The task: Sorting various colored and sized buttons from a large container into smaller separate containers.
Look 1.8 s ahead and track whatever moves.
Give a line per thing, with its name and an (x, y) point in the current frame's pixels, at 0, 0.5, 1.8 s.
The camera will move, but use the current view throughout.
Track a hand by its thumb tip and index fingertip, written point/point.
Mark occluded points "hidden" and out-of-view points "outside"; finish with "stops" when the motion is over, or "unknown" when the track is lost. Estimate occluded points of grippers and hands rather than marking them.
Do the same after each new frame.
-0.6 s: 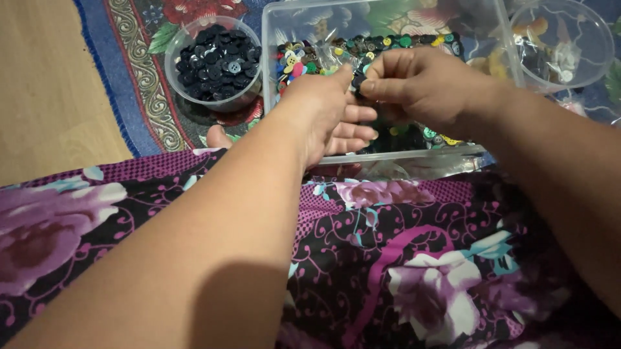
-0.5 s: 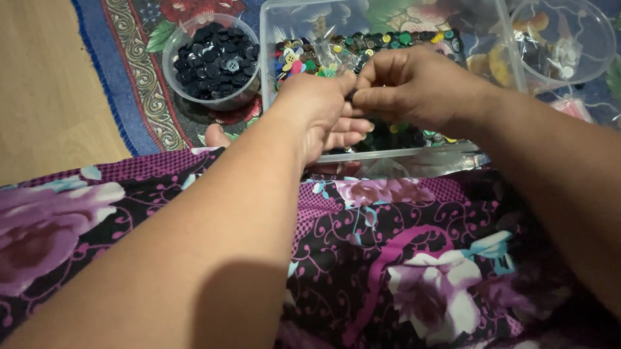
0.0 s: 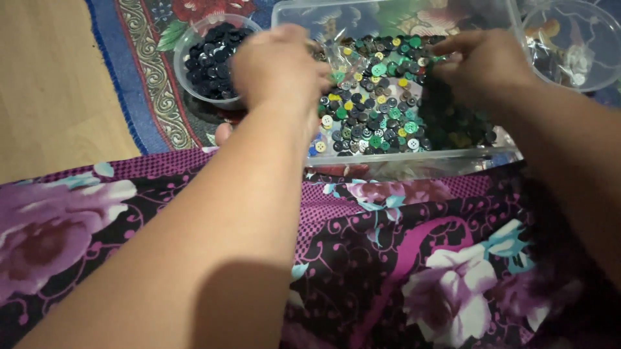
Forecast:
left hand: (295, 40)/(304, 34) (257, 38)/(270, 34) (269, 34)/(302, 56)
right hand: (441, 74)/(434, 55) (413, 82)/(409, 78) (371, 105)/(363, 92)

